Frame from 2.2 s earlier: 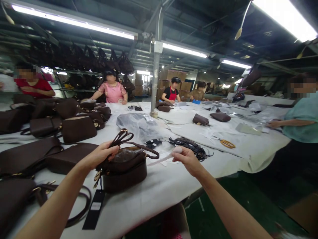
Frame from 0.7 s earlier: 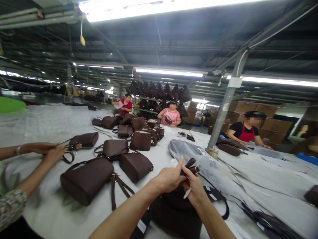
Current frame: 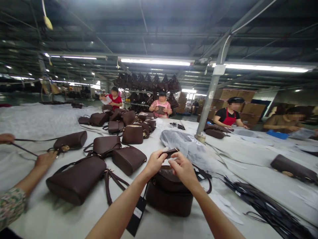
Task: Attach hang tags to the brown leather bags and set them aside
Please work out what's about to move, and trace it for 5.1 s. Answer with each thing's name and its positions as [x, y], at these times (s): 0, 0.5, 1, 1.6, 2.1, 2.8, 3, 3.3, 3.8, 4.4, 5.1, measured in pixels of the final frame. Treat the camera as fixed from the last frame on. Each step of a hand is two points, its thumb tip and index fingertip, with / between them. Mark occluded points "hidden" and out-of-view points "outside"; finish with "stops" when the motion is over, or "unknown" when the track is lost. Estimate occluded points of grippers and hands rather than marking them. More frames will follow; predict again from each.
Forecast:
brown leather bag with black hang tag: [170, 193] [171, 192] [171, 193] [171, 193] [171, 193] [171, 192] [171, 191] [171, 191] [173, 193] [178, 191] [180, 189]
white paper strip: [171, 159] [176, 154] [173, 162] [173, 163] [173, 164] [174, 162] [173, 154] [172, 144] [172, 147] [179, 160] [180, 167]
left hand: [166, 154]/[168, 158] [169, 156]/[172, 159] [171, 160]/[175, 163] [172, 161]/[177, 163] [171, 162]/[175, 164] [172, 161]/[172, 167] [171, 161]/[170, 167] [176, 155]/[174, 161] [177, 158]/[170, 164] [176, 192]/[178, 189] [175, 189]/[178, 185]
right hand: [167, 160]/[169, 160] [176, 155]/[174, 158] [172, 160]/[173, 152] [172, 161]/[173, 158] [171, 159]/[174, 158] [173, 156]/[172, 158] [173, 145]/[172, 146] [171, 141]/[170, 139] [168, 161]/[166, 139] [180, 167]/[174, 156] [182, 174]/[171, 169]

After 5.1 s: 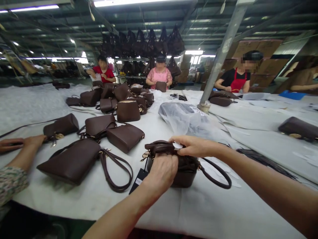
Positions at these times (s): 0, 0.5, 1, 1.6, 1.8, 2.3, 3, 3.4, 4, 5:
brown leather bag with black hang tag: [176, 167] [174, 168] [171, 165] [168, 162] [168, 159] [168, 158] [175, 163] [175, 166] [169, 164] [175, 164]
white paper strip: [177, 145] [172, 145] [165, 146] [169, 147] hidden hidden hidden hidden hidden hidden
left hand: [172, 166]/[175, 162] [175, 164]/[178, 169] [174, 168]/[174, 173] [175, 170]/[174, 175] [174, 170]/[173, 175] [171, 167]/[167, 161] [177, 149]/[179, 148] [177, 147]/[178, 149] [170, 144]/[173, 147] [163, 141]/[167, 135]
right hand: [180, 152]/[166, 147] [182, 156]/[169, 160] [175, 158]/[174, 163] [174, 162]/[174, 166] [168, 160]/[171, 164] [180, 152]/[169, 150] [192, 145]/[186, 144] [181, 137]/[179, 135] [180, 164]/[176, 150] [194, 164]/[191, 152]

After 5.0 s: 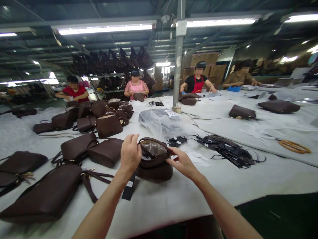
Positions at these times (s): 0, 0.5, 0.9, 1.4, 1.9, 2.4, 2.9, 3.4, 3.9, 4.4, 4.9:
brown leather bag with black hang tag: [154, 163] [159, 164] [158, 163] [158, 166] [160, 176] [171, 182] [174, 184] [169, 185] [172, 185] [179, 188] [178, 181]
left hand: [140, 145]/[143, 140] [163, 160]/[167, 154] [168, 156]/[169, 155] [169, 153]/[168, 156] [157, 153]/[158, 157] [148, 156]/[150, 161] [157, 168]/[157, 163] [152, 176]/[152, 173] [162, 181]/[163, 170] [177, 190]/[175, 173] [182, 184]/[182, 171]
right hand: [169, 159]/[166, 149] [176, 156]/[171, 150] [172, 153]/[169, 157] [166, 161]/[167, 154] [165, 165]/[168, 165] [190, 174]/[192, 172] [170, 166]/[167, 158] [166, 179]/[159, 171] [177, 170]/[174, 169] [177, 174]/[178, 179] [181, 185]/[178, 174]

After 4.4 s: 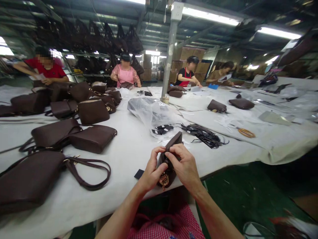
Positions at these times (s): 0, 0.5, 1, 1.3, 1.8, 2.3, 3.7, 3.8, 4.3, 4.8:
brown leather bag with black hang tag: [168, 163] [167, 157] [167, 156] [170, 156] [168, 156] [168, 155] [167, 147] [168, 148] [159, 156] [157, 156]
left hand: [166, 165]/[165, 151] [171, 160]/[171, 149] [167, 155]/[171, 146] [168, 154]/[172, 144] [165, 150]/[169, 147] [164, 150]/[167, 146] [168, 155]/[164, 142] [168, 156]/[166, 143] [152, 164]/[157, 146] [152, 163]/[159, 147]
right hand: [167, 151]/[168, 155] [171, 159]/[168, 152] [171, 153]/[166, 149] [171, 150]/[167, 151] [169, 138]/[165, 142] [168, 140]/[168, 139] [164, 145]/[168, 145] [164, 147]/[168, 147] [158, 149]/[164, 150] [154, 150]/[160, 151]

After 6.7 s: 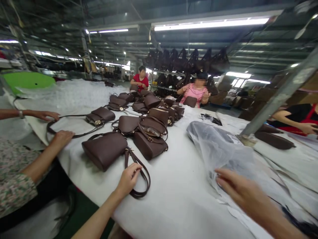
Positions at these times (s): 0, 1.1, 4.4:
brown leather bag: [150, 146] [168, 200] hidden
left hand: [141, 168]/[144, 168] [151, 169]/[151, 169] [139, 133]/[140, 130]
right hand: [205, 178]/[200, 171] [198, 222]/[193, 225] unknown

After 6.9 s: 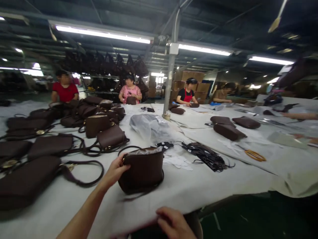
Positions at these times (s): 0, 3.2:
brown leather bag: [142, 171] [148, 159]
left hand: [131, 165]/[132, 155] [142, 162]/[134, 134]

